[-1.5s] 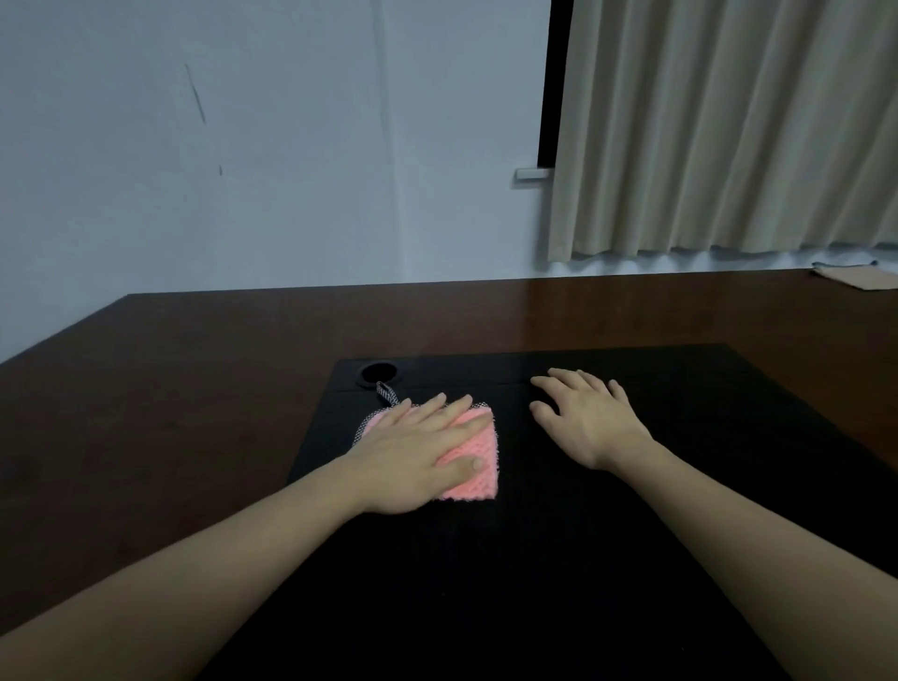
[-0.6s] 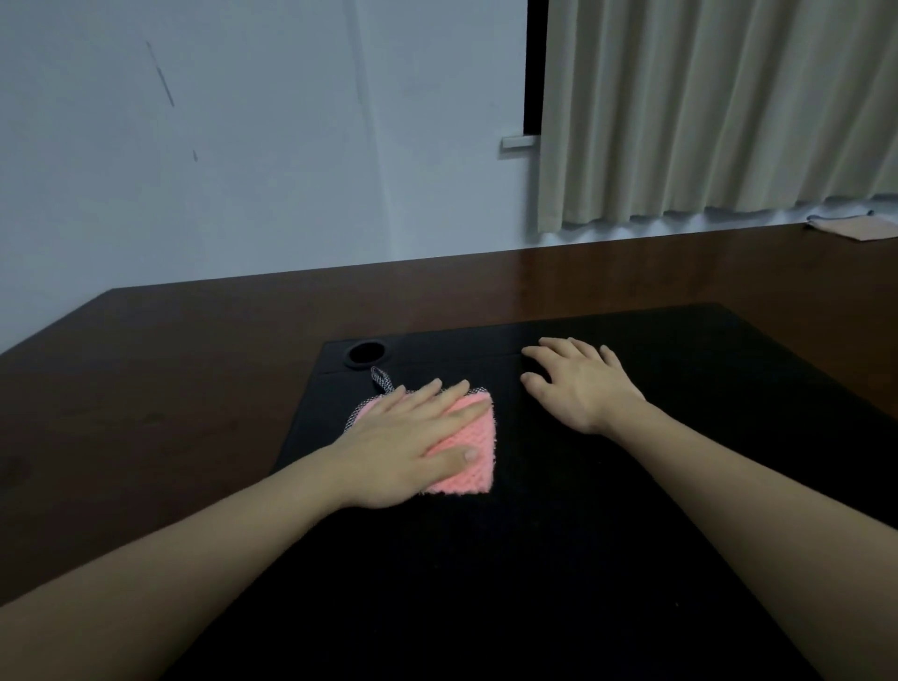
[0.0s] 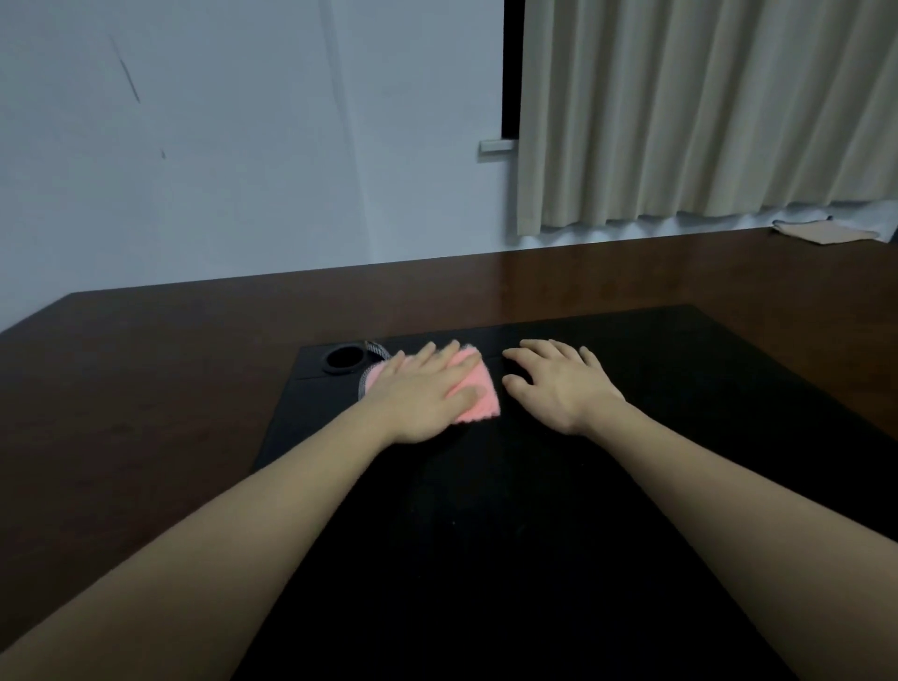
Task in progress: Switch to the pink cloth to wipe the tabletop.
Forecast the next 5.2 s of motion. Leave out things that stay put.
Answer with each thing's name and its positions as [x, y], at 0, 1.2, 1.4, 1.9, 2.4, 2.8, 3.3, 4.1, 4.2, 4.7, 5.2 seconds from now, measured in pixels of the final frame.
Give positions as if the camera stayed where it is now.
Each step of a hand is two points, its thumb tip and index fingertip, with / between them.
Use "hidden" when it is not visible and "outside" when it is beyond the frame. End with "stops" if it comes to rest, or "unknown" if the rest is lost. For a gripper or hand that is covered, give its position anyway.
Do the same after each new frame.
pink cloth with striped trim and loop: [431, 386] [377, 436] [381, 382] [317, 471] [301, 398] [238, 429] [254, 430] [251, 397] [243, 426] [222, 389] [212, 454]
left hand: [475, 386]/[477, 345] [424, 440]/[434, 387] [426, 382]/[422, 346] [365, 476]/[386, 413] [348, 394]/[348, 354] [284, 422]/[294, 375] [300, 423]/[310, 377] [295, 386]/[295, 352] [290, 418]/[299, 373] [266, 380]/[265, 347] [262, 448]/[278, 394]
right hand: [506, 372]/[505, 346] [506, 372]/[507, 348] [508, 371]/[507, 347] [495, 368]/[501, 349] [373, 379]/[369, 348] [326, 374]/[327, 356] [335, 369]/[329, 353] [329, 377]/[325, 351] stops

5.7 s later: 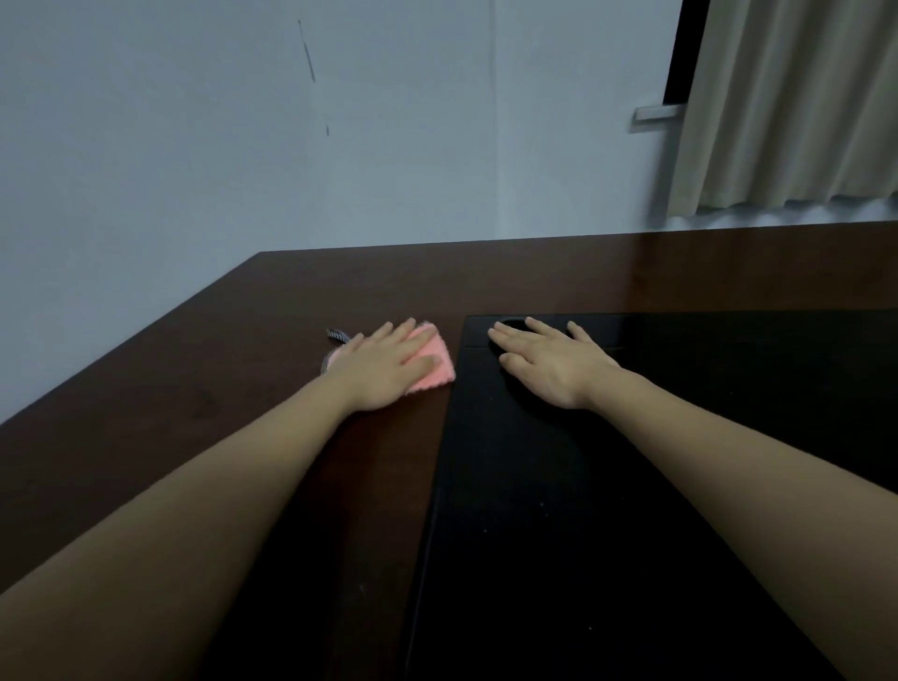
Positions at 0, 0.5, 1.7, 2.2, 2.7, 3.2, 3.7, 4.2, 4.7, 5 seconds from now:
pink cloth with striped trim and loop: [391, 361] [350, 435] [282, 437] [303, 360] [270, 399] [265, 433] [233, 364] [224, 439] [224, 364] [233, 393]
left hand: [434, 357]/[433, 322] [395, 436]/[414, 382] [327, 437]/[347, 383] [342, 349]/[339, 322] [314, 390]/[318, 350] [316, 425]/[328, 377] [275, 350]/[269, 325] [274, 431]/[289, 379] [263, 353]/[262, 327] [274, 383]/[281, 348]
right hand: [506, 351]/[490, 327] [466, 350]/[456, 318] [418, 361]/[412, 337] [419, 361]/[413, 337] [418, 361]/[413, 337] [415, 361]/[409, 339] [343, 371]/[347, 349] stops

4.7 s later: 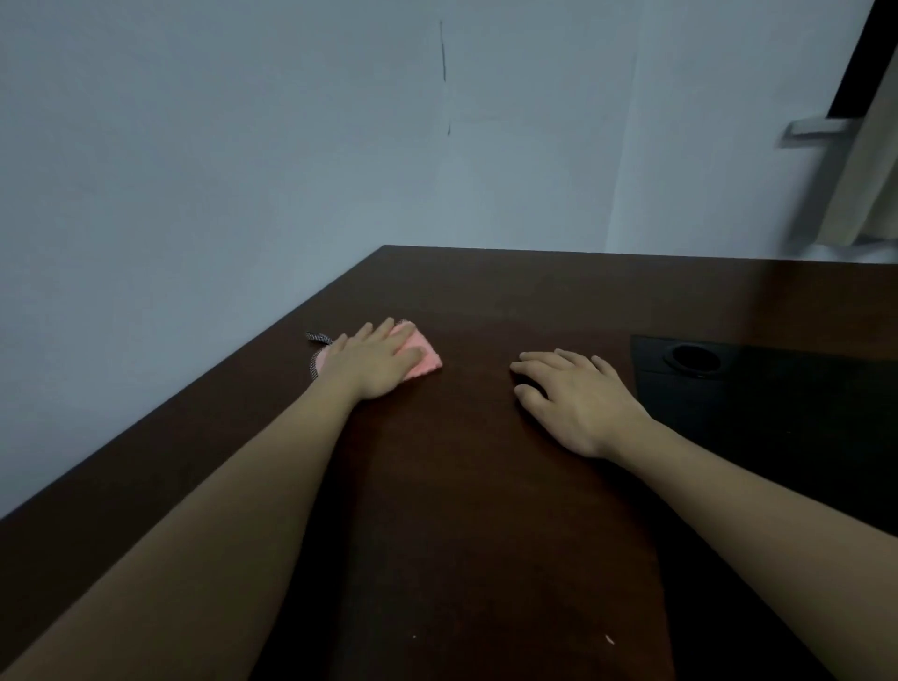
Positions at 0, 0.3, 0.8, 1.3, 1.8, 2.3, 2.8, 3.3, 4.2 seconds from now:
pink cloth with striped trim and loop: [377, 354] [396, 385] [350, 358] [345, 422] [345, 361] [290, 407] [295, 361] [237, 395] [226, 394]
left hand: [418, 348]/[412, 321] [440, 381]/[440, 345] [390, 353]/[388, 323] [398, 423]/[409, 377] [384, 355]/[382, 325] [322, 403]/[354, 363] [343, 355]/[342, 325] [268, 396]/[298, 360] [264, 394]/[284, 356]
right hand: [515, 380]/[509, 358] [515, 381]/[510, 360] [514, 379]/[510, 358] [512, 382]/[509, 358] [443, 384]/[449, 350] stops

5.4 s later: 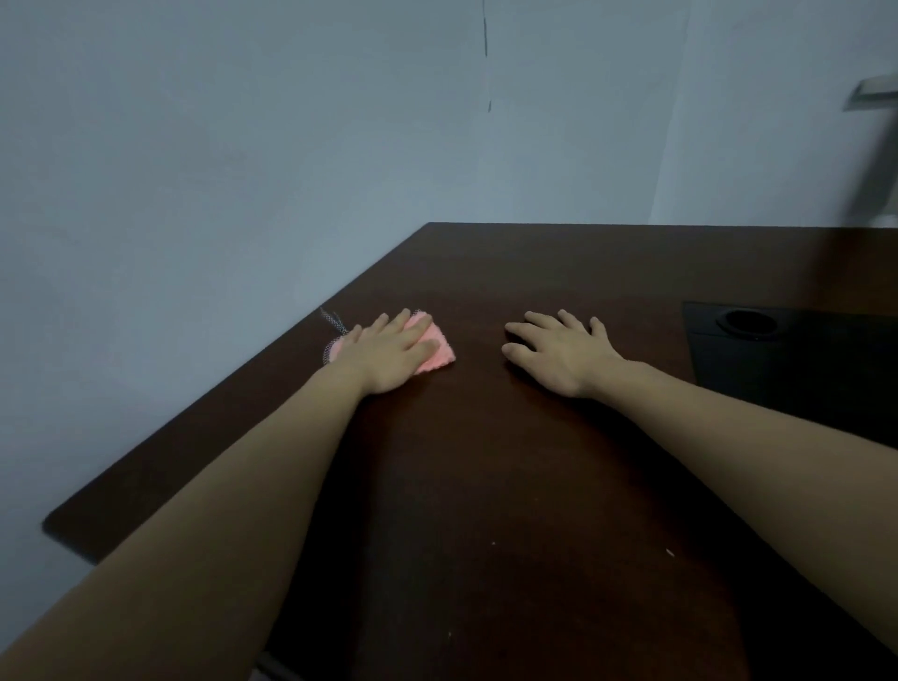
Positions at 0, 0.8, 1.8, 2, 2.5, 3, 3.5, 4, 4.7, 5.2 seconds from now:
pink cloth with striped trim and loop: [391, 345] [436, 339] [504, 379] [510, 435] [518, 345] [563, 443] [632, 388] [633, 394] [715, 376] [814, 495]
left hand: [431, 342]/[427, 314] [480, 335]/[474, 307] [555, 380]/[556, 338] [572, 449]/[581, 392] [566, 344]/[559, 312] [627, 455]/[637, 394] [668, 380]/[658, 339] [548, 359]/[541, 325] [592, 377]/[587, 344] [590, 376]/[584, 345]
right hand: [505, 341]/[507, 323] [561, 348]/[548, 328] [590, 336]/[582, 341] [619, 351]/[605, 336] [616, 350]/[600, 334] [655, 327]/[635, 327] [729, 347]/[708, 344] [579, 394]/[566, 352] [661, 377]/[650, 335] [761, 514]/[703, 431]

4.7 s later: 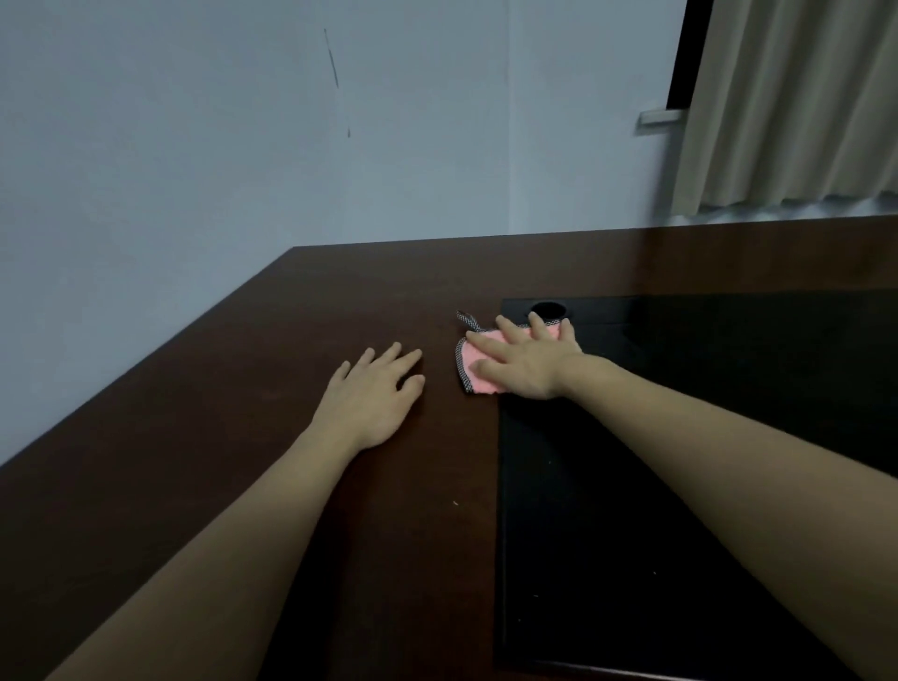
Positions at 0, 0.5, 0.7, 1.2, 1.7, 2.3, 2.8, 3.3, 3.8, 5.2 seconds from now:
pink cloth with striped trim and loop: [516, 358] [557, 436] [546, 388] [562, 414] [567, 353] [633, 389] [637, 388] [651, 353] [692, 413] [742, 348]
left hand: [420, 373]/[419, 345] [417, 373]/[417, 347] [418, 371]/[417, 345] [424, 374]/[432, 340] [458, 360]/[461, 329] [524, 359]/[520, 334] [532, 363]/[525, 335] [530, 363]/[524, 336] [530, 363]/[523, 335] [625, 370]/[615, 343]
right hand: [475, 365]/[470, 331] [515, 457]/[493, 403] [497, 397]/[492, 356] [517, 428]/[503, 376] [521, 363]/[520, 328] [590, 400]/[576, 353] [592, 397]/[582, 353] [608, 360]/[601, 325] [653, 427]/[623, 374] [690, 350]/[687, 317]

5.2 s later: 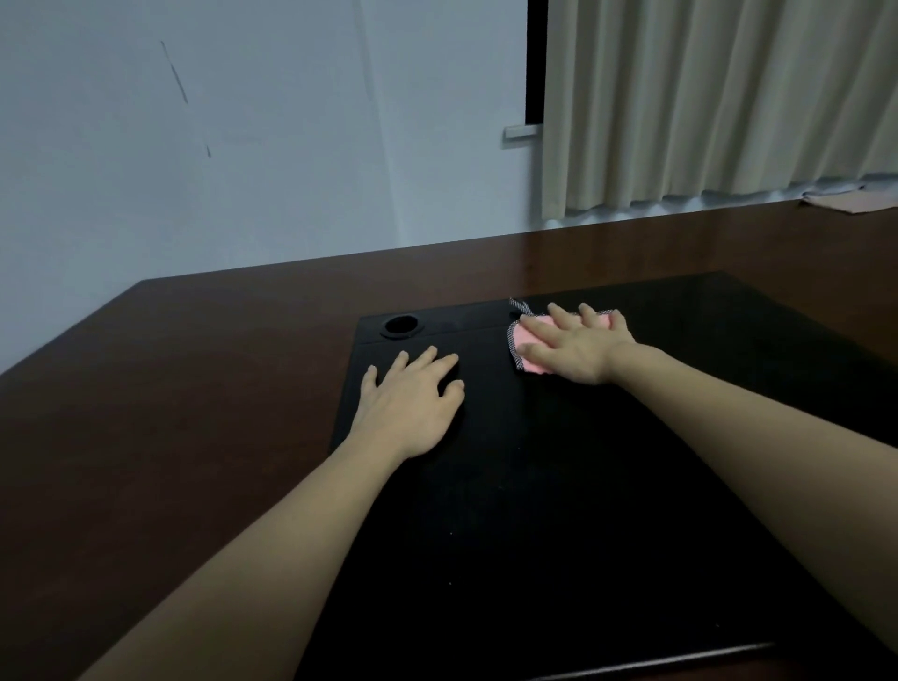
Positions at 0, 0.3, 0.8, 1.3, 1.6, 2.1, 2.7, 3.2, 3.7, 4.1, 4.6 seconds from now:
pink cloth with striped trim and loop: [565, 341] [583, 417] [592, 337] [622, 394] [644, 424] [628, 338] [690, 410] [662, 329] [697, 388] [654, 319] [737, 415]
left hand: [458, 376]/[455, 350] [457, 378]/[454, 352] [455, 378]/[456, 349] [456, 378]/[457, 349] [454, 379]/[456, 351] [453, 379]/[454, 349] [551, 366]/[541, 329] [577, 364]/[569, 336] stops
right hand: [521, 349]/[522, 317] [543, 433]/[524, 382] [552, 343]/[545, 313] [583, 408]/[558, 362] [607, 442]/[574, 388] [584, 343]/[579, 311] [654, 423]/[618, 374] [618, 333]/[611, 304] [658, 395]/[632, 350] [610, 320]/[613, 293] [695, 426]/[663, 371]

